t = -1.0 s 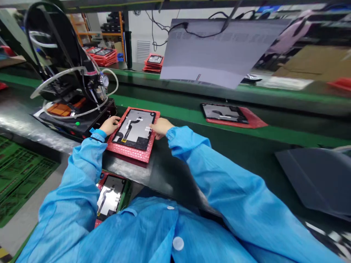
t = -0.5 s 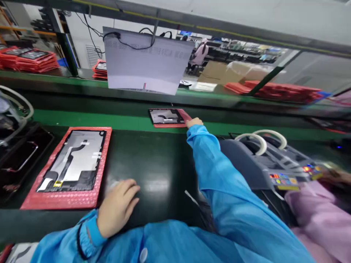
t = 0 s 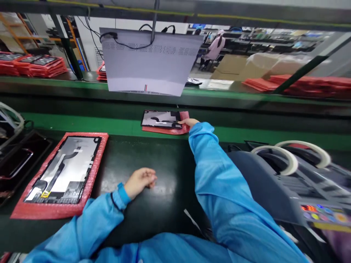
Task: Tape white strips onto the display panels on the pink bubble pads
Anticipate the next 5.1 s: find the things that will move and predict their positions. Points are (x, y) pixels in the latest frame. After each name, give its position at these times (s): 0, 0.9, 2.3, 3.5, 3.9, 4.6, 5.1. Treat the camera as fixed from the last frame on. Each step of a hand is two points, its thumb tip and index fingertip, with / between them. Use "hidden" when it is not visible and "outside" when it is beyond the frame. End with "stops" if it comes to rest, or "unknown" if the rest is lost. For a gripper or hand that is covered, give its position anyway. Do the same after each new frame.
display panel on pink bubble pad: (162, 120) (160, 183) stops
white tape strip: hidden hidden hidden (337, 246) outside (210, 188) (199, 174)
white tape strip: hidden hidden hidden hidden (307, 224) (189, 199) (183, 187)
left hand: (157, 177)/(154, 174) (142, 169)/(137, 167) (151, 173)/(157, 165) (152, 171)/(156, 165) (153, 169)/(153, 167) (187, 195)/(181, 198) (177, 184)/(173, 187)
right hand: (175, 120)/(178, 120) (309, 243)/(300, 251) (158, 162)/(158, 164) (339, 246)/(333, 254) (314, 227)/(339, 246) (193, 205)/(211, 192) (186, 187)/(199, 179)

